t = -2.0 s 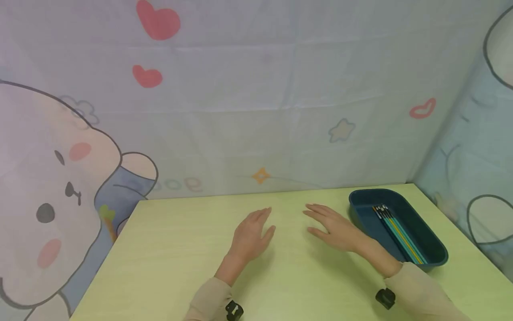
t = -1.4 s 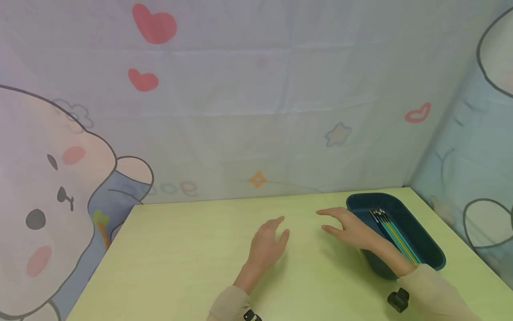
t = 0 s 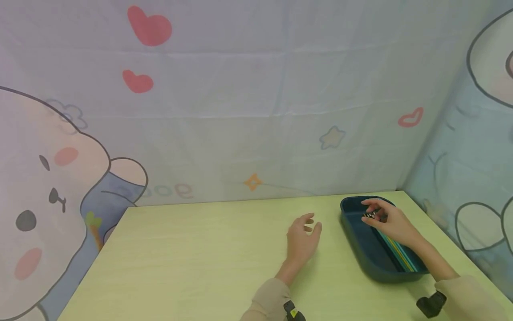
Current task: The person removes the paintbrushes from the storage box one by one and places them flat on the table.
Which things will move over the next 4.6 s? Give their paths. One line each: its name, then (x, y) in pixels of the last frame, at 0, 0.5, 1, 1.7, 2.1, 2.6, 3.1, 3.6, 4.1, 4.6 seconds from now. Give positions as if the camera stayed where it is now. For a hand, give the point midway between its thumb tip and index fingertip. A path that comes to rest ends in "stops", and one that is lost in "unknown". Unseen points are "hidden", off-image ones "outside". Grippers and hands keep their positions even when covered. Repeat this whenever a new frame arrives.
dark blue storage box: (386, 239) (386, 239) (386, 239) (386, 239) (386, 239) (388, 239) (387, 239) (387, 238) (384, 239) (375, 241)
left hand: (312, 215) (322, 216) (332, 215) (338, 219) (341, 220) (344, 220) (344, 220) (344, 220) (340, 220) (332, 222)
right hand: (353, 208) (373, 207) (386, 207) (392, 211) (393, 214) (394, 216) (396, 215) (395, 216) (392, 215) (385, 218)

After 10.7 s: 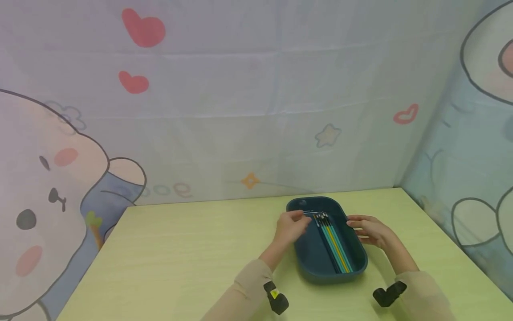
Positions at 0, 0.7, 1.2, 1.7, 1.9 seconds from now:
left hand: (302, 211) (311, 212) (316, 216) (316, 219) (316, 223)

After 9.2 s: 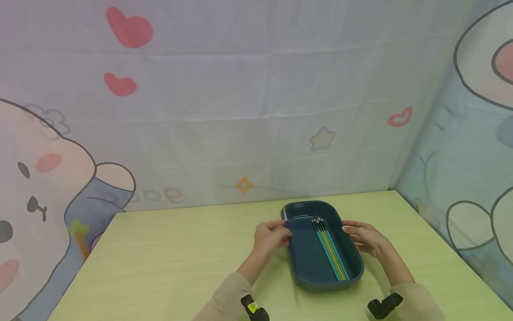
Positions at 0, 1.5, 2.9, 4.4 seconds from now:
dark-handled paintbrush: (290, 244) (282, 248) (282, 252) (281, 254)
left hand: (285, 223) (276, 227) stops

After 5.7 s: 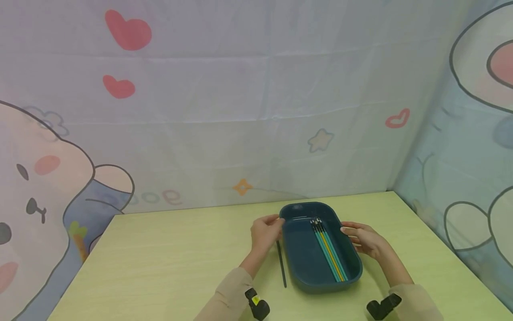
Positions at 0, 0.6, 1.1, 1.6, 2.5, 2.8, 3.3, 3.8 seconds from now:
left hand: (278, 213) (287, 211) (296, 213) (302, 214) (311, 219) (314, 221) (316, 229) (314, 232)

